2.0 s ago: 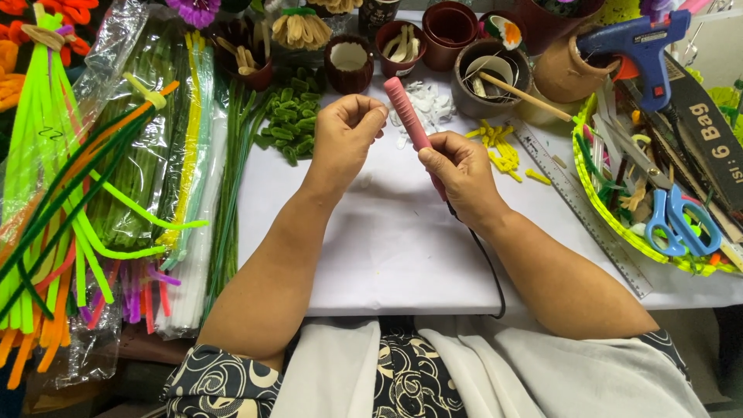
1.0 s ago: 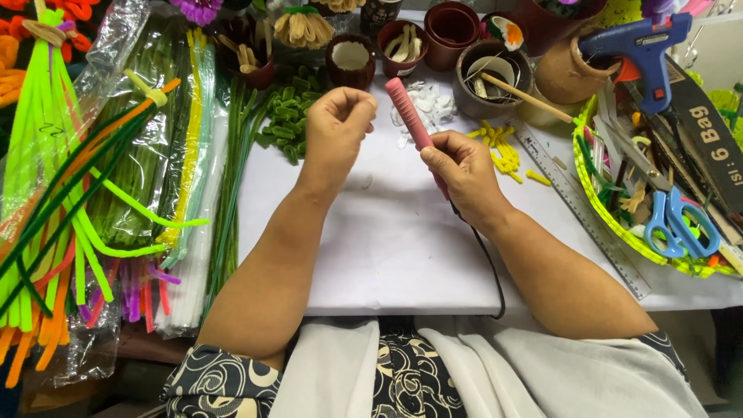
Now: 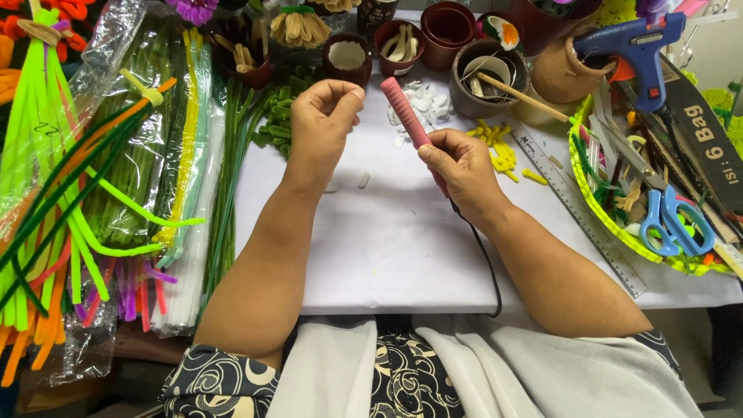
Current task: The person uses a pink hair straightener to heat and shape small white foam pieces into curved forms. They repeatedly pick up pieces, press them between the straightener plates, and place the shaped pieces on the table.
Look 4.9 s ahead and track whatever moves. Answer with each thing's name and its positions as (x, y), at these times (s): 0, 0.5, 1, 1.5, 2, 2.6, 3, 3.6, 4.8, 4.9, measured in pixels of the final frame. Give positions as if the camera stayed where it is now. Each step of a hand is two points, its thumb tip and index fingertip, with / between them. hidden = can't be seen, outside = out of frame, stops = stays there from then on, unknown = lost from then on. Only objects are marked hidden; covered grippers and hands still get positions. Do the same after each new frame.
pink hair straightener: (417, 135) (417, 136) (440, 124) (479, 90) (479, 91) (441, 119) (419, 135) (419, 134) (413, 140) (413, 140)
small white foam piece: (363, 180) (363, 180) (363, 180) (363, 180) (372, 173) (383, 117) (379, 99) (387, 97) (387, 109) (387, 110)
left hand: (361, 93)/(362, 96) (386, 111)/(385, 108) (376, 106)/(376, 104) (361, 161)/(359, 157) (369, 169)/(367, 165) (378, 107)/(376, 105) (369, 95)/(364, 96) (377, 96)/(373, 98) (382, 107)/(385, 112) (381, 108)/(384, 114)
right hand: (420, 148)/(422, 154) (418, 149)/(417, 148) (448, 116)/(427, 135) (483, 98)/(467, 105) (482, 103)/(468, 108) (442, 128)/(437, 135) (422, 145)/(417, 149) (422, 146)/(418, 148) (414, 153)/(413, 153) (414, 153)/(412, 153)

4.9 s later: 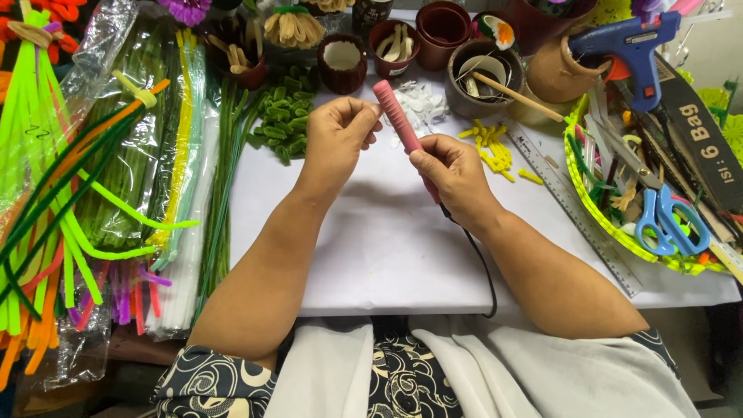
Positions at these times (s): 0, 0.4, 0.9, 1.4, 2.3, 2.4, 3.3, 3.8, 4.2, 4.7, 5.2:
left hand: (377, 108)/(380, 115) (365, 100)/(369, 103) (380, 109)/(380, 107) (383, 110)/(382, 105) (380, 111)/(382, 111) (380, 112)/(382, 111) (378, 109)/(382, 111) (374, 109)/(378, 113) (376, 109)/(379, 115) stops
right hand: (410, 153)/(409, 154) (421, 145)/(416, 153) (421, 146)/(417, 150) (415, 150)/(414, 150) (414, 152)/(411, 154) (414, 152)/(411, 154) (418, 149)/(415, 149) (424, 143)/(418, 147) (419, 148)/(417, 152) (413, 154)/(412, 155) (422, 142)/(421, 144)

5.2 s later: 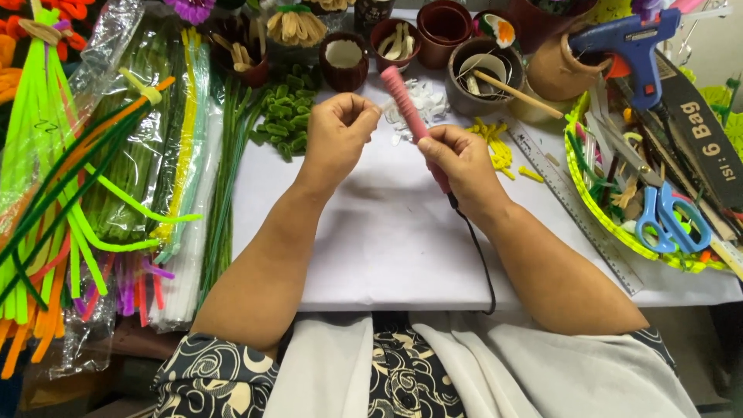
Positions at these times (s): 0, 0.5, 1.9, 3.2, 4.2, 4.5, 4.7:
pink hair straightener: (418, 129) (449, 106) (409, 136) stops
left hand: (377, 113)/(380, 118) (383, 104)/(384, 89) (368, 110)/(353, 83) (379, 118)/(379, 120) stops
right hand: (421, 140)/(419, 142) (452, 116)/(444, 122) (414, 150)/(410, 154) stops

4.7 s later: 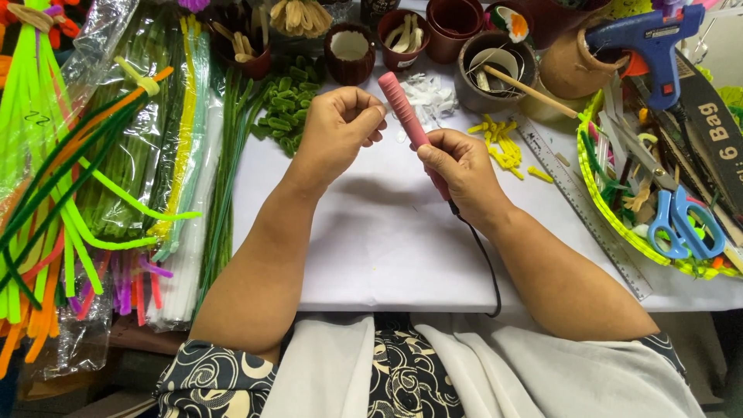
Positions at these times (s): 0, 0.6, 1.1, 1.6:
pink hair straightener: (417, 134) (419, 130) (422, 127) (449, 109)
small white foam piece: (389, 107) (372, 94) (378, 98) (362, 89)
left hand: (382, 112)/(386, 114) (366, 98)/(371, 97) (376, 99)/(374, 104) (360, 89)/(360, 95)
right hand: (418, 147)/(415, 149) (423, 145)/(421, 147) (425, 143)/(424, 145) (450, 115)/(448, 127)

